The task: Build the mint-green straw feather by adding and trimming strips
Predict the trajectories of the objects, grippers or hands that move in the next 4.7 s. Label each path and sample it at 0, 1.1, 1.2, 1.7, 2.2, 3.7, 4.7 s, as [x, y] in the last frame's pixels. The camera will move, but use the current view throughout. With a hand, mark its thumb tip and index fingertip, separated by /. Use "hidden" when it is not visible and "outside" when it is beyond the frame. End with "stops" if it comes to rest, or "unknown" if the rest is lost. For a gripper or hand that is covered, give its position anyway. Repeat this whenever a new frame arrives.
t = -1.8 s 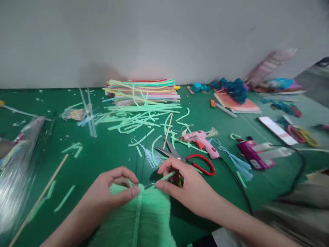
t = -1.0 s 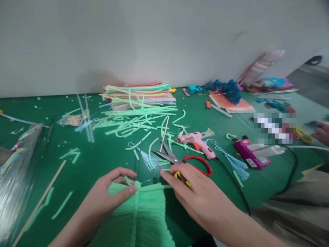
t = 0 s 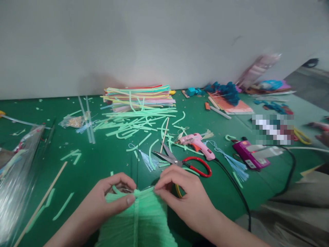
mint-green pipe-cleaner feather: [136, 225] [137, 227] [137, 228] [132, 227] [141, 198] [131, 167] [130, 168]
left hand: [138, 193]/[135, 193] [139, 200]/[139, 198] [142, 200]/[142, 201] [137, 195]/[134, 196] [130, 201]/[137, 200] [130, 202]/[128, 199] [125, 204]/[127, 205]
right hand: [158, 187]/[156, 190] [151, 204]/[150, 202] [152, 204]/[149, 201] [154, 196]/[147, 200] [161, 195]/[153, 199] [149, 195]/[147, 198] [139, 199]/[138, 200]

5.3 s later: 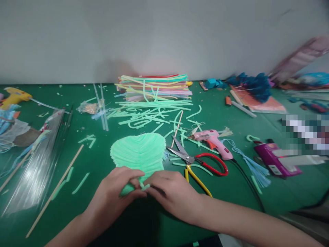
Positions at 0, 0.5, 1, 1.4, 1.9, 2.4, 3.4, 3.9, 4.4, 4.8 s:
mint-green pipe-cleaner feather: [140, 156] [140, 156] [138, 164] [138, 168] [138, 167] [138, 168] [136, 169] [134, 171] [128, 172] [125, 139]
left hand: [144, 190]/[144, 177] [138, 187]/[136, 193] [118, 202]/[117, 207] [117, 211]/[119, 206] [121, 214]/[132, 201] [116, 214]/[121, 205] unknown
right hand: [147, 188]/[146, 191] [148, 186]/[149, 188] [162, 187]/[164, 191] [164, 197]/[163, 195] [155, 203]/[148, 195] [156, 205]/[147, 201] [161, 211]/[147, 198] [171, 200]/[159, 185] [161, 197]/[157, 181] [170, 168]/[167, 159]

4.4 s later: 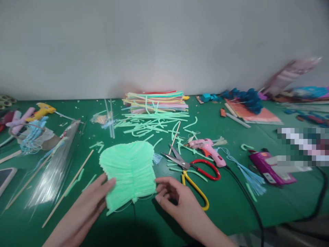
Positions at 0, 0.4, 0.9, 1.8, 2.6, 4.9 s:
mint-green pipe-cleaner feather: [130, 173] [130, 144] [129, 137] [126, 151] [116, 146] hidden
right hand: [158, 196]/[155, 183] [164, 167]/[163, 162] [160, 154]/[159, 159] [160, 169]/[157, 168] [153, 175]/[157, 160] unknown

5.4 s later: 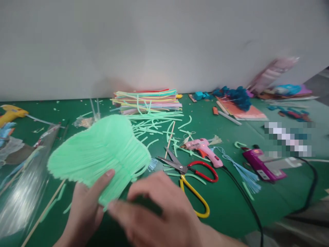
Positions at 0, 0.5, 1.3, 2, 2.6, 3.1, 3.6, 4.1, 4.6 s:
mint-green pipe-cleaner feather: [103, 156] [111, 159] [115, 159] [116, 158] [113, 157] [110, 156] [108, 158] [102, 169] [114, 209]
left hand: [114, 175]/[115, 170] [126, 173]/[127, 175] [130, 173]/[137, 165] [124, 172]/[122, 157] unknown
right hand: [134, 215]/[116, 214] [124, 214]/[126, 205] [137, 199]/[142, 199] unknown

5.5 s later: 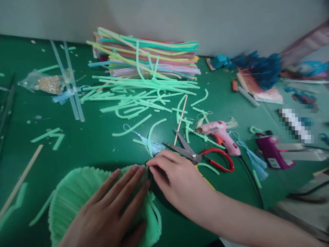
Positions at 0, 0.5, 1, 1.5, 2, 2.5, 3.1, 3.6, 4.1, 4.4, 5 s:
mint-green pipe-cleaner feather: [103, 209] [103, 212] [102, 213] [103, 215] stops
pink hot glue gun: [220, 134] [220, 134] [219, 131] [224, 157] [192, 169] [190, 167] [191, 166] [195, 159] [225, 117] [230, 125] [230, 125]
left hand: [143, 216]/[151, 185] [140, 215]/[150, 187] [137, 213]/[152, 187] stops
right hand: [153, 167]/[146, 171] [157, 178]/[143, 165] [209, 138]/[222, 133] [218, 161]/[246, 164] [189, 173]/[193, 176] [188, 171]/[193, 174] [188, 171]/[193, 173] [190, 169]/[204, 170] [226, 124]/[236, 124] [162, 172]/[154, 167] [155, 178]/[146, 174]

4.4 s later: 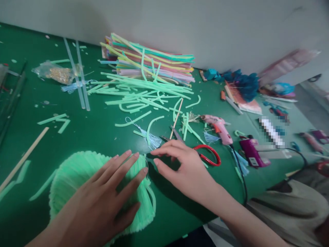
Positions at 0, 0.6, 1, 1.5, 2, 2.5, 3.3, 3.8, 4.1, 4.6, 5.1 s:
mint-green pipe-cleaner feather: [102, 196] [102, 196] [102, 196] [109, 201] [112, 197] [112, 202] [114, 203] [114, 206] [114, 207] [110, 210] [110, 208]
left hand: [135, 197]/[148, 171] [134, 197]/[148, 172] [135, 197]/[147, 175] [134, 179]/[125, 160] [140, 179]/[127, 174] [141, 167]/[136, 172] [142, 167]/[136, 174] [142, 168]/[136, 177] [142, 167]/[136, 176] [149, 184]/[146, 174] [145, 174]/[141, 173]
right hand: [160, 157]/[153, 153] [154, 162]/[145, 159] [150, 172]/[143, 166] [150, 172]/[152, 168] [154, 176]/[153, 172] [151, 180]/[149, 174] [158, 155]/[159, 157] [152, 190]/[153, 162] [153, 190]/[150, 165] [150, 197]/[148, 165] [157, 172]/[155, 179]

